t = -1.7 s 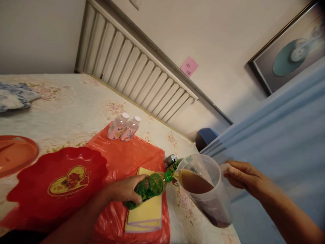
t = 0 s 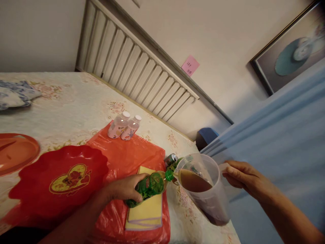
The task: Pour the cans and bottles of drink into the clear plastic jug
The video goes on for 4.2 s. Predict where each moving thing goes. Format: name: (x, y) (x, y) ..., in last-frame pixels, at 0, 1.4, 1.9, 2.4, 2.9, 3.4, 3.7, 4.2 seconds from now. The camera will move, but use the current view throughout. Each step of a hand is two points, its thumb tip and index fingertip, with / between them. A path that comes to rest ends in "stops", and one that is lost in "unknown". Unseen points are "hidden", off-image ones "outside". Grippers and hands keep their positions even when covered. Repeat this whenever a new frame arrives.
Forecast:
clear plastic jug: (204, 188) (159, 150) (138, 152) (136, 159) stops
green tea bottle: (149, 186) (161, 209) (161, 210) (161, 210) (154, 211) (153, 210) stops
green bottle cap: hidden hidden (154, 174) (154, 174) (156, 178) (184, 184) (181, 185) (180, 185)
left hand: (139, 202)/(152, 184) (137, 242)/(155, 212) unknown
right hand: (225, 167)/(229, 181) (186, 147)/(188, 157) (162, 150)/(162, 159) (163, 158)/(159, 158) (157, 180)/(154, 175) (188, 185)/(181, 180) (185, 186)/(177, 182) (180, 182)/(178, 185)

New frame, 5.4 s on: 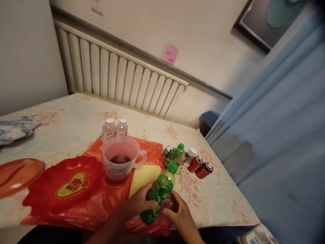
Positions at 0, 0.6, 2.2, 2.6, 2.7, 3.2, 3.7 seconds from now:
green tea bottle: (159, 194) (197, 204) (203, 167) stops
green bottle cap: (174, 168) (194, 178) (198, 158) stops
left hand: (158, 207)/(164, 185) (178, 210)/(175, 189) unknown
right hand: (163, 209)/(163, 189) (178, 209)/(180, 200) (187, 175)/(192, 171) stops

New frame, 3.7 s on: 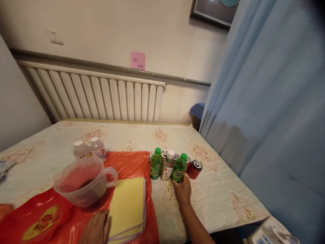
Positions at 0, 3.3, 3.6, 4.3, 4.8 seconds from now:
green tea bottle: (179, 169) (93, 187) stops
green bottle cap: (184, 157) hidden hidden (160, 165) (160, 165)
clear bottle with white patterned label: (98, 150) (106, 152) (126, 155) (120, 213) (117, 218)
white bottle cap: (94, 140) (111, 144) (131, 146) (120, 188) (114, 188)
left hand: (110, 218)/(110, 213) (120, 214)/(124, 208) (121, 214)/(126, 201) (109, 231)/(126, 200) (94, 230)/(120, 206)
right hand: (175, 179)/(180, 173) (105, 147)/(103, 143) (124, 150)/(125, 145) (110, 194)/(115, 191) (103, 189)/(110, 188)

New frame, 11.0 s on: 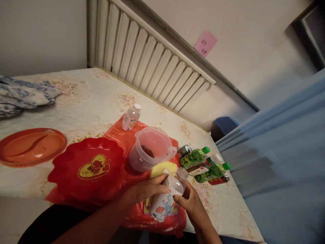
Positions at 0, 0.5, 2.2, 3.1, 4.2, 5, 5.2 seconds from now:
left hand: (169, 191)/(177, 179) (169, 188)/(177, 185) (169, 188)/(177, 182) (170, 187)/(177, 181) (169, 188)/(176, 182) (169, 187)/(175, 181) (174, 189)/(177, 185)

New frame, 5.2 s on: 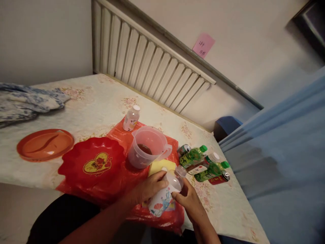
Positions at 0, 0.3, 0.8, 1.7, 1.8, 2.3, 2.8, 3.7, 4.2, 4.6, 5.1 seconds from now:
clear bottle with white patterned label: (166, 193) (175, 201) (192, 221) (201, 237) (201, 238) (198, 242) (200, 243) (197, 231) (196, 231) (195, 232) (191, 234)
left hand: (168, 184)/(172, 181) (176, 191)/(178, 184) (195, 211)/(190, 194) (206, 230)/(199, 206) (206, 231)/(201, 207) (200, 238)/(195, 206) (207, 240)/(199, 211) (201, 224)/(197, 203) (203, 223)/(197, 204) (199, 222)/(194, 204) (193, 222)/(188, 204)
right hand: (172, 191)/(172, 174) (182, 198)/(181, 178) (200, 215)/(195, 194) (212, 233)/(203, 203) (213, 234)/(204, 203) (212, 233)/(203, 205) (207, 228)/(201, 206) (206, 220)/(200, 199) (204, 219)/(198, 199) (205, 224)/(199, 199) (199, 229)/(194, 198)

